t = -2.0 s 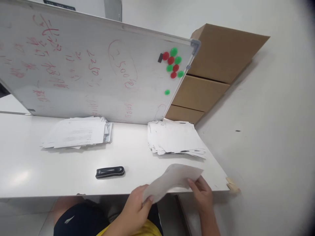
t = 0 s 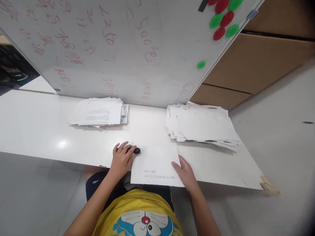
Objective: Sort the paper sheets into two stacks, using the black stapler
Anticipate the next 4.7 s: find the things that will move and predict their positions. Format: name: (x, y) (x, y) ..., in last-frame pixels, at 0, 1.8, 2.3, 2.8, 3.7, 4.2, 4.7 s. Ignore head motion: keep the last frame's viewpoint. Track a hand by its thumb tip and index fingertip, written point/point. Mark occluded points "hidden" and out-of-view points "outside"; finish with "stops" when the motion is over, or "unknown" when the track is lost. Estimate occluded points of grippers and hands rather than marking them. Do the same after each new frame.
white sheets with two text lines: (156, 165) (153, 163) (154, 161) (156, 160) (203, 125) stops
white sheets with print and a sketch: hidden hidden hidden (103, 113) (95, 114) (135, 133) (134, 144)
right hand: (172, 161)/(170, 155) (167, 155)/(164, 150) (172, 153)/(170, 150) (171, 155)/(168, 150) (215, 126)/(224, 118) (160, 141)/(155, 138) (151, 144)/(153, 135)

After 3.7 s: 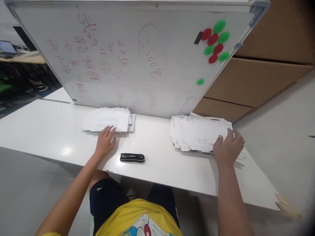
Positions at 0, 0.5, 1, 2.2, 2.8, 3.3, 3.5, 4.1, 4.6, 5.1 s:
white sheets with print and a sketch: (107, 121) (142, 139) (140, 149) (171, 168) (170, 169) (163, 167) (161, 167) (161, 163) (205, 128) (212, 133)
white sheet with small printed blocks: hidden hidden hidden hidden hidden hidden (101, 119) (101, 119) (99, 120) (120, 134)
left hand: (116, 137)/(117, 129) (135, 147)/(138, 149) (117, 128)/(115, 125) (149, 165)/(141, 150) (137, 159)/(139, 154) (138, 158)/(139, 153) (138, 158)/(141, 152) (139, 160)/(142, 152) (112, 130)/(112, 123) (116, 142)/(125, 137)
right hand: (220, 136)/(227, 128) (166, 148)/(160, 145) (157, 150)/(159, 142) (186, 170)/(187, 169) (187, 171)/(185, 164) (178, 170)/(177, 162) (176, 170)/(175, 163) (176, 161)/(170, 153) (224, 133)/(224, 127) (196, 129)/(195, 126)

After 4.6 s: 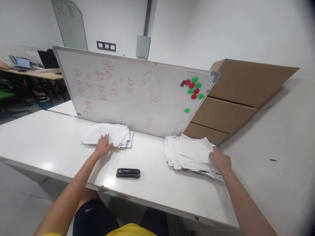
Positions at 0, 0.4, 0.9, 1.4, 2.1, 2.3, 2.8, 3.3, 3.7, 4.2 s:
white sheets with print and a sketch: (196, 150) (200, 155) stops
white sheet with small printed blocks: (104, 134) (123, 148) (162, 164) (166, 170) (165, 172) (165, 173) (164, 171) (180, 180) (197, 190) hidden
white receipt sheet marked 220.00: hidden hidden (104, 132) (108, 133) (109, 138) (108, 134) (97, 125) (175, 183) (175, 180) (181, 179)
left hand: (114, 145)/(114, 138) (118, 156)/(125, 152) (115, 142)/(115, 139) (110, 147)/(109, 150) (106, 151)/(112, 147) (107, 144)/(109, 143) (95, 136)/(104, 133) (161, 182)/(156, 188) (159, 182)/(153, 178) (160, 175)/(157, 163)
right hand: (211, 155)/(211, 151) (187, 149)/(186, 147) (175, 167)/(175, 162) (181, 178)/(181, 172) (178, 178)/(178, 172) (178, 178)/(177, 173) (178, 177)/(177, 173) (191, 197)/(188, 191) (193, 196)/(191, 192) (196, 191)/(196, 184)

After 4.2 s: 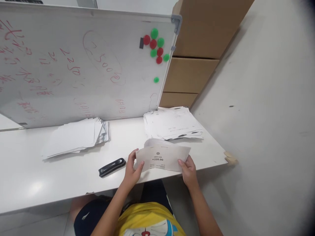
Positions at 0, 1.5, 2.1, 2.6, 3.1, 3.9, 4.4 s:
white receipt sheet marked 220.00: (161, 158) (147, 165) (145, 171) (145, 171) (172, 126) stops
white sheets with lines of text: hidden hidden hidden (75, 137) (69, 139) (127, 160) (159, 174)
left hand: (143, 161)/(138, 150) (123, 167)/(121, 160) (123, 167)/(125, 158) (119, 168)/(127, 159) (85, 149)/(84, 141) (128, 173)/(137, 163) (86, 152)/(92, 146)
right hand: (178, 159)/(177, 153) (160, 162)/(158, 158) (159, 166)/(156, 161) (157, 164)/(154, 160) (184, 128)/(182, 123) (145, 155)/(134, 151) (166, 170)/(164, 163)

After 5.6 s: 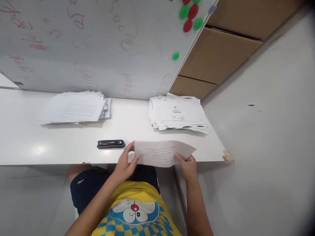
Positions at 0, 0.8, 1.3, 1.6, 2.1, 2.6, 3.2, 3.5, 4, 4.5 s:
white sheets with lines of text: (161, 153) (142, 156) (143, 156) (140, 158) (140, 157) (176, 115) (180, 115) stops
white sheets with dense paragraphs: (74, 109) (74, 109) (74, 109) (74, 109) (74, 109) (70, 111) (90, 126) (102, 119) (104, 121) (103, 124)
left hand: (134, 154)/(133, 141) (111, 147)/(117, 140) (111, 147)/(117, 139) (115, 147)/(118, 139) (115, 145)/(117, 140) (76, 126)/(76, 117) (85, 134)/(93, 129) (76, 131)/(76, 120) (83, 131)/(92, 124) (82, 131)/(87, 120)
right hand: (174, 153)/(175, 150) (155, 155)/(154, 147) (156, 155)/(155, 149) (153, 156)/(151, 149) (155, 153)/(152, 148) (185, 109)/(187, 103) (108, 122)/(109, 121) (112, 118)/(113, 113) (112, 119)/(113, 118) (113, 122)/(115, 120)

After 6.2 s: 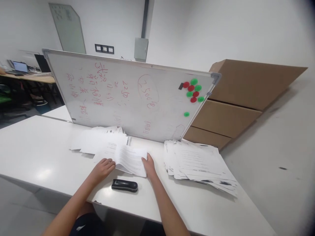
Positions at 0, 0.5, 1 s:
left hand: (112, 165)/(117, 167) (109, 155)/(111, 155) (123, 167)/(127, 167)

